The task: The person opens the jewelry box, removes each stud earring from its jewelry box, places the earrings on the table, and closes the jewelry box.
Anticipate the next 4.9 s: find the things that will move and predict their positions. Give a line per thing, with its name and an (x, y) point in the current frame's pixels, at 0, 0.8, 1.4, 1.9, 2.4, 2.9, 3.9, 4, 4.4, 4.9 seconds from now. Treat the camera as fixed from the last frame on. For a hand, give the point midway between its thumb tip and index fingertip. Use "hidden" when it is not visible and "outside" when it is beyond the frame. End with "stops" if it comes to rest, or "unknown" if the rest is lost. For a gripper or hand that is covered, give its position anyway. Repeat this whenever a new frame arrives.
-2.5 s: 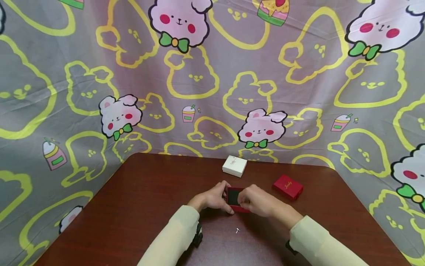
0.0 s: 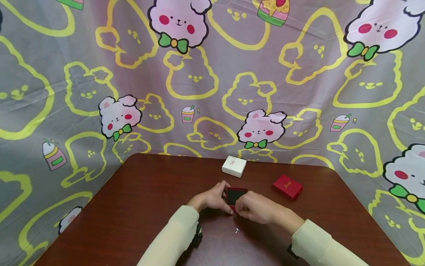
right hand: (238, 217) (241, 225) (241, 225) (241, 225) (240, 218) (243, 211) (250, 198) (251, 197) (256, 194) (264, 192)

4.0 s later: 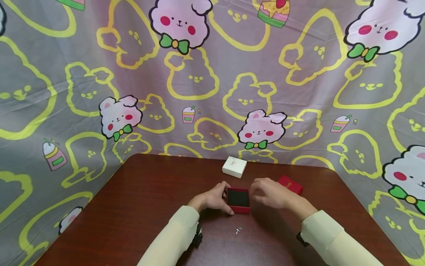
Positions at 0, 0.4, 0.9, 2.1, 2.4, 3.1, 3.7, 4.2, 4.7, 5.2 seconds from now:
red jewelry box lid with gold lettering: (291, 184) (291, 184) (291, 184) hidden hidden (282, 187) stops
right hand: (252, 198) (256, 195) (264, 193) (274, 187) (276, 187) (282, 185) stops

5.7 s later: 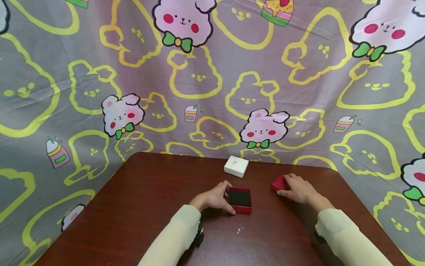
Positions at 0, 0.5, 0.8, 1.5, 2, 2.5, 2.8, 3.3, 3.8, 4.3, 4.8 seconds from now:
red jewelry box lid with gold lettering: (280, 184) (276, 185) (274, 187) (271, 189) (267, 190) (263, 192) (261, 192) (260, 192) (260, 192) (259, 192) (255, 192)
right hand: (281, 187) (277, 187) (274, 188) (269, 190) (266, 191) (262, 193) (260, 194) (260, 194) (261, 193) (259, 193) (254, 194)

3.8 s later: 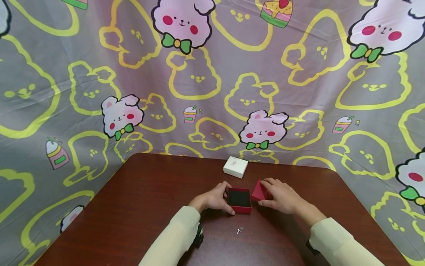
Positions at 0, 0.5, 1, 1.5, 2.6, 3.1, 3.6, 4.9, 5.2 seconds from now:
red jewelry box base with black insert: (239, 200) (239, 200) (238, 201) (238, 202) (238, 207) (238, 208) (239, 208) stops
red jewelry box lid with gold lettering: (260, 192) (258, 192) (254, 193) (249, 194) (241, 192) (238, 191) (237, 192) (236, 196) (236, 196)
right hand: (260, 193) (258, 193) (253, 194) (248, 195) (238, 193) (237, 193) (235, 193) (233, 198) (233, 199)

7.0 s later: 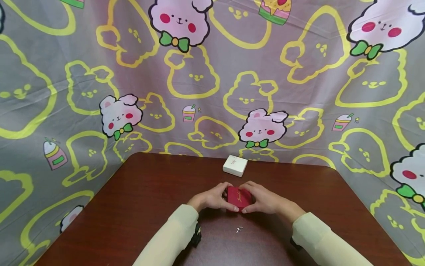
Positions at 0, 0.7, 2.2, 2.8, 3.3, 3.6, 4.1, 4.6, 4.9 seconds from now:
red jewelry box base with black insert: (239, 209) (238, 209) (239, 207) (243, 205) (247, 203) (250, 198) (258, 189) (266, 181) (274, 179)
red jewelry box lid with gold lettering: (239, 197) (239, 197) (239, 195) (245, 193) (248, 191) (252, 187) (261, 179) (269, 174) (277, 172)
left hand: (235, 200) (234, 202) (233, 199) (239, 195) (241, 192) (243, 188) (234, 181) (237, 172) (239, 165)
right hand: (239, 201) (240, 200) (241, 199) (246, 197) (250, 195) (253, 192) (263, 184) (272, 178) (280, 176)

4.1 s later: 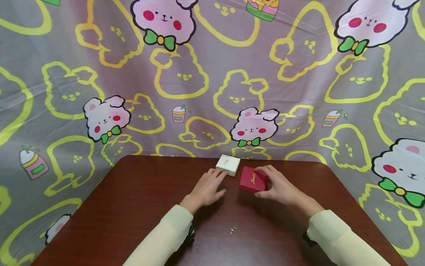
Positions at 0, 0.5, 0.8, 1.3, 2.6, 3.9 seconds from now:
red jewelry box base with black insert: (250, 188) (259, 180) (266, 177) (276, 173) (282, 177) (283, 176)
red jewelry box lid with gold lettering: (253, 179) (262, 173) (269, 171) (279, 168) (285, 172) (286, 171)
left hand: (227, 181) (229, 172) (231, 165) (233, 164) (230, 167) (227, 168)
right hand: (255, 184) (265, 177) (272, 174) (282, 171) (289, 176) (287, 172)

